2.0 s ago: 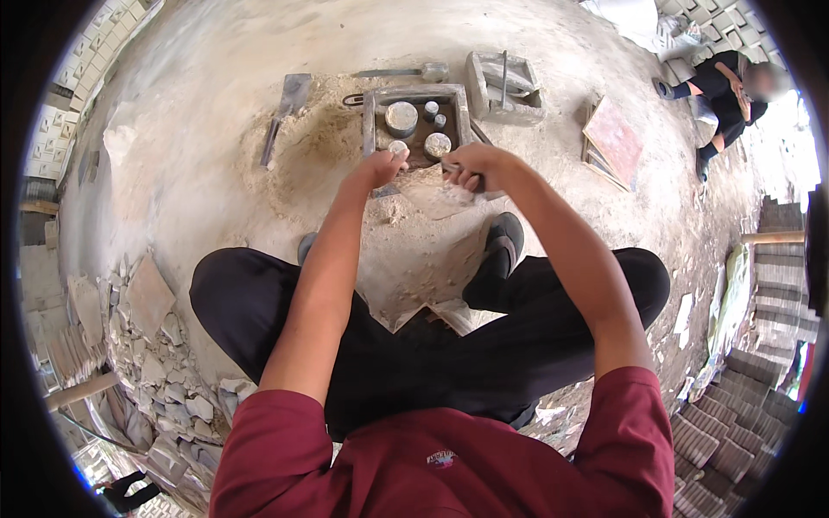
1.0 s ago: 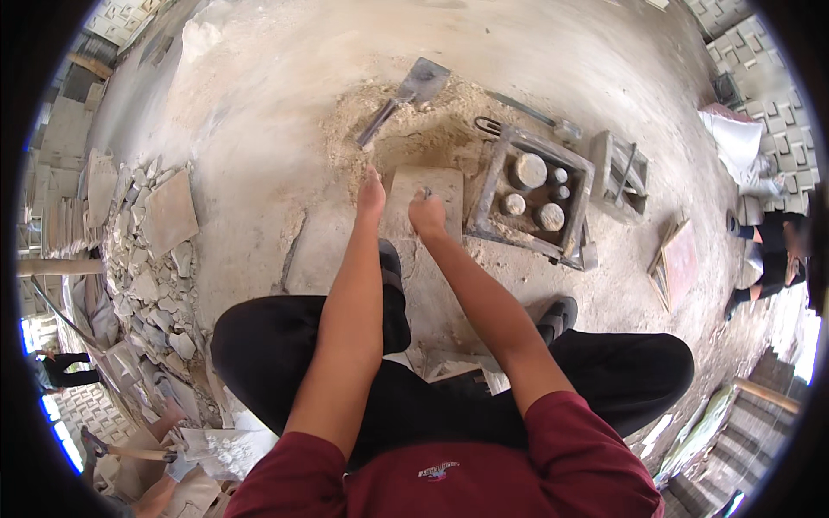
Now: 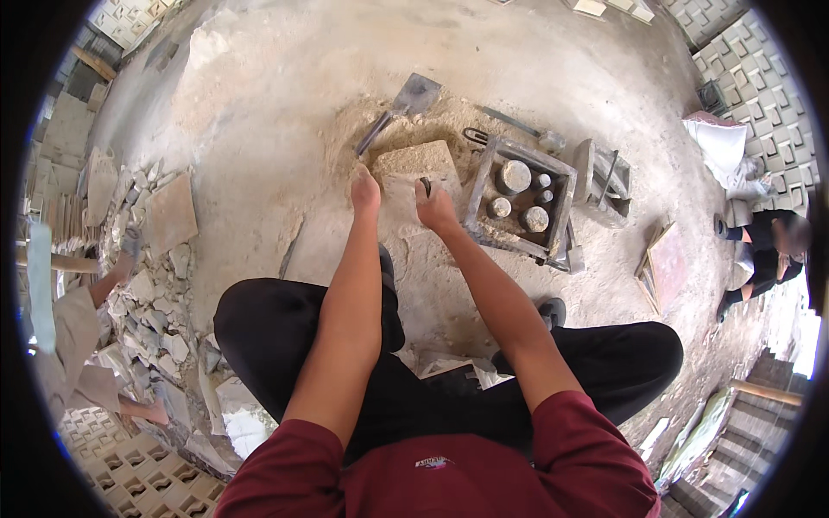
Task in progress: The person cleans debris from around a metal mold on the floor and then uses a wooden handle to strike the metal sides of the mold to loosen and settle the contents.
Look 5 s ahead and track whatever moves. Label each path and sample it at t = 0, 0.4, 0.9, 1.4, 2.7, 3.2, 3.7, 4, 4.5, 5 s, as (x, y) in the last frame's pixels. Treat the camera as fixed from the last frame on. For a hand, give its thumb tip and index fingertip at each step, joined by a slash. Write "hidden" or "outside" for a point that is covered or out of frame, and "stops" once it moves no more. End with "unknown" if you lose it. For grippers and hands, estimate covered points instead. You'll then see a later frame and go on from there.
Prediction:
square plastering float with dark handle: (417, 179) (421, 177) (409, 180) (426, 149) (602, 215) (582, 154) (434, 154) (408, 197) (417, 195) (440, 170)
left hand: (363, 163)/(366, 178) (364, 148)/(375, 152) (348, 162)/(357, 169) (347, 103)/(362, 107) (556, 184)/(555, 191) (441, 130)/(446, 132) (358, 146)/(384, 148) (353, 180)/(371, 188) (345, 187)/(360, 189) (363, 125)/(381, 128)
right hand: (416, 182)/(425, 191) (421, 175)/(425, 184) (402, 171)/(407, 183) (426, 147)/(426, 161) (588, 198)/(602, 208) (591, 132)/(588, 159) (425, 127)/(425, 152) (398, 185)/(394, 202) (411, 178)/(415, 196) (465, 162)/(459, 187)

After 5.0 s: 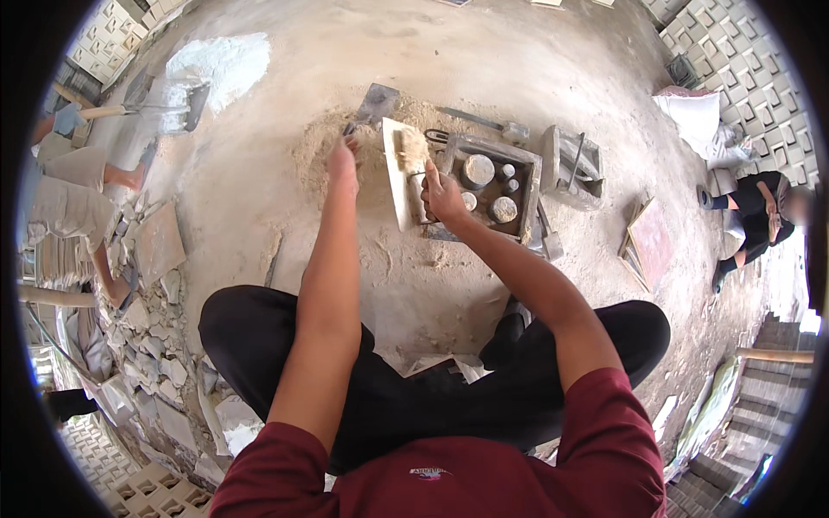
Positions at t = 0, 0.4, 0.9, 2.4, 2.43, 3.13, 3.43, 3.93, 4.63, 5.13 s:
square plastering float with dark handle: (407, 172) (400, 187) (380, 203) (390, 152) (405, 154) (575, 155) (572, 152) (534, 118) (573, 137) (448, 140)
left hand: (333, 138)/(351, 139) (349, 168)/(368, 174) (333, 175)/(346, 177) (319, 140)/(330, 142) (328, 135)/(339, 137) (496, 122)/(498, 125) (514, 129)/(518, 134) (460, 122)/(474, 123) (466, 131)/(466, 130) (390, 124)/(400, 132)
right hand: (430, 162)/(427, 187) (394, 188)/(404, 203) (379, 197)/(373, 212) (402, 139)/(408, 159) (415, 137)/(423, 157) (567, 161)/(570, 153) (562, 160)/(569, 155) (527, 148)/(537, 136) (556, 140)/(566, 148) (437, 118)/(436, 138)

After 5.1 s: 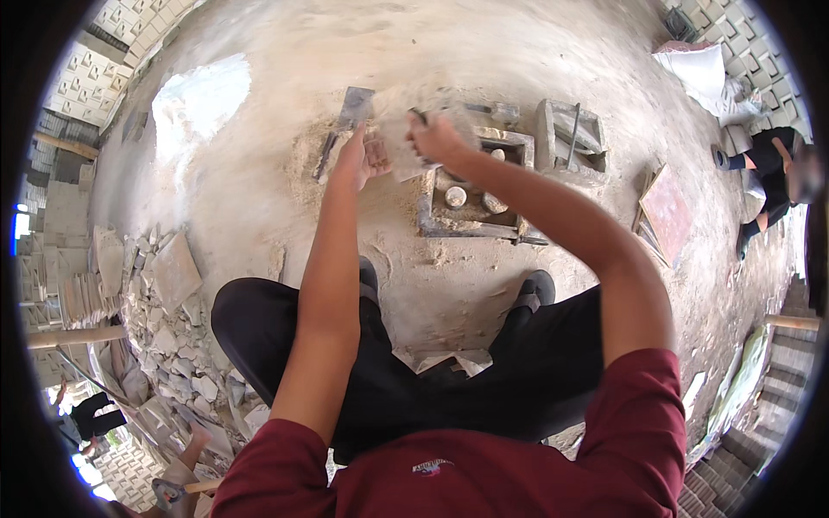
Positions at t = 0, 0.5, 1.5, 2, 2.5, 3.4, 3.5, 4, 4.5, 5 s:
square plastering float with dark handle: (425, 137) (362, 188) (363, 195) stops
long-handled tamper with flat metal head: (534, 233) (534, 233) (534, 233) (534, 233) (566, 205) (562, 194) (559, 193) (582, 192) (601, 200) (620, 195)
left hand: (370, 126)/(385, 132) (346, 197)/(343, 193) (473, 144)/(462, 122) (454, 150)/(454, 135) (467, 168)/(445, 142) (490, 200)/(483, 167) (486, 206)/(476, 172) (526, 230)/(517, 195) (486, 190)/(485, 162) (487, 186)/(481, 160)
right hand: (415, 114)/(419, 133) (392, 191)/(392, 184) (488, 138)/(496, 121) (550, 162)/(547, 160) (532, 208)/(538, 195) (545, 189)/(548, 188) (545, 190)/(547, 191) (567, 191)/(570, 189) (581, 190)/(586, 186) (601, 165)/(594, 170)

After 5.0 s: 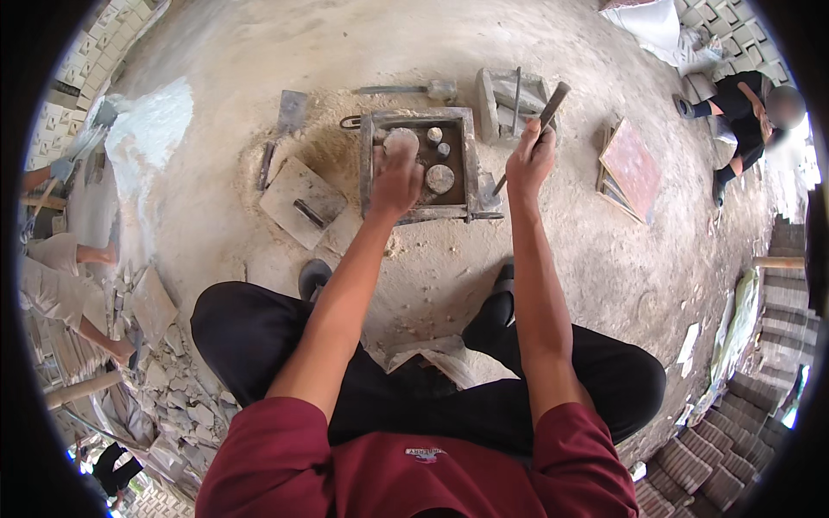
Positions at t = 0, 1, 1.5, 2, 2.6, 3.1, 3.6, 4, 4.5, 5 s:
long-handled tamper with flat metal head: (528, 145) (450, 93) (436, 73) (444, 87) (451, 147) (444, 139) (455, 146) (467, 141) (453, 124) (443, 79)
left hand: (419, 169)/(409, 143) (364, 156)/(360, 174) (366, 154)/(362, 167) (365, 162)/(365, 173) stops
right hand: (532, 122)/(526, 129) (485, 82)/(477, 111) (467, 60)/(469, 91) (480, 87)/(475, 119) (495, 144)/(477, 178) (478, 138)/(470, 173) (496, 143)/(480, 175) (492, 137)/(481, 165) (489, 125)/(478, 151) (472, 80)/(470, 108)

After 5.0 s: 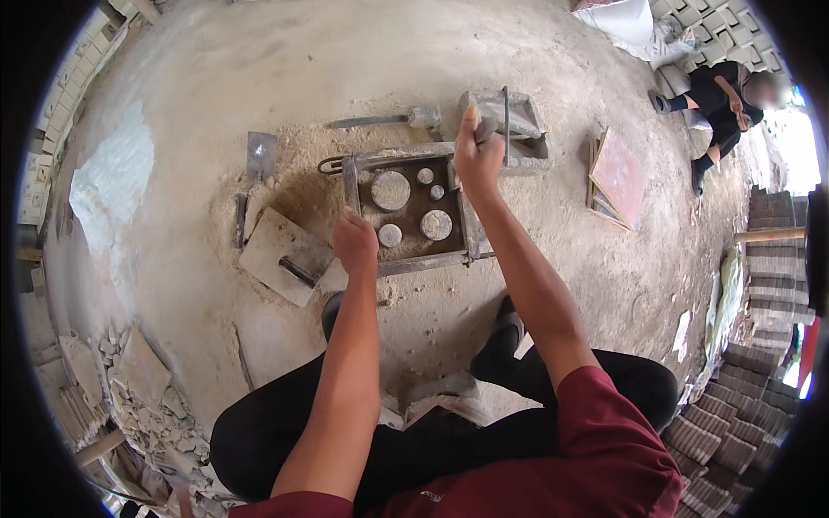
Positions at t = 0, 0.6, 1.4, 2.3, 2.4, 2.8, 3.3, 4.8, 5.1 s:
long-handled tamper with flat metal head: (471, 149) (467, 154) (469, 166) (464, 141) (477, 150) (478, 166) (484, 212) (478, 161) (463, 141)
right hand: (474, 118)/(470, 147) (462, 115)/(462, 150) (474, 132)/(466, 162) (465, 113)/(463, 139) (463, 113)/(463, 143) (479, 133)/(470, 167) (484, 173)/(474, 203) (472, 125)/(470, 153) (471, 118)/(467, 147)

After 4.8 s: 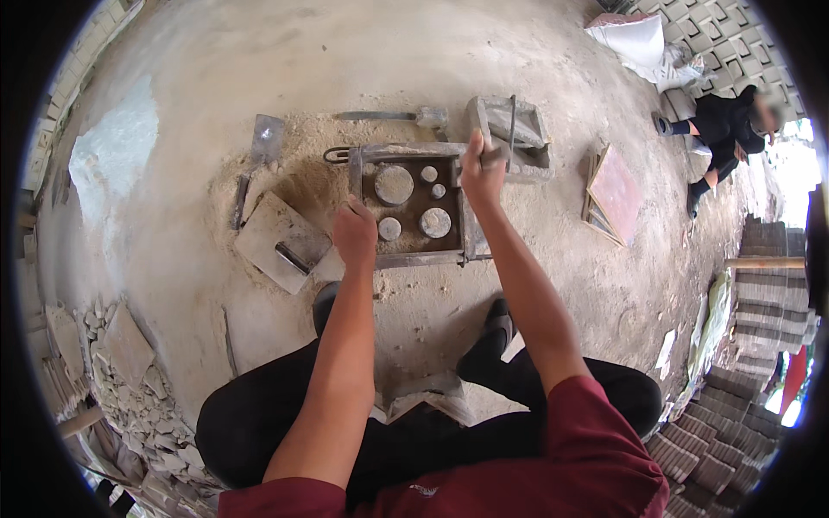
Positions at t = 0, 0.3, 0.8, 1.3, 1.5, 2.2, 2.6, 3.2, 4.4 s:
long-handled tamper with flat metal head: (478, 166) (466, 146) (478, 193) (491, 234) (487, 236) (475, 246) (491, 225) (510, 197) (468, 160)
right hand: (476, 131)/(471, 158) (475, 124)/(469, 152) (474, 168)/(470, 193) (481, 194)/(469, 217) (489, 205)/(474, 233) (473, 213)/(464, 239) (497, 200)/(478, 225) (496, 157)/(479, 181) (462, 123)/(459, 150)

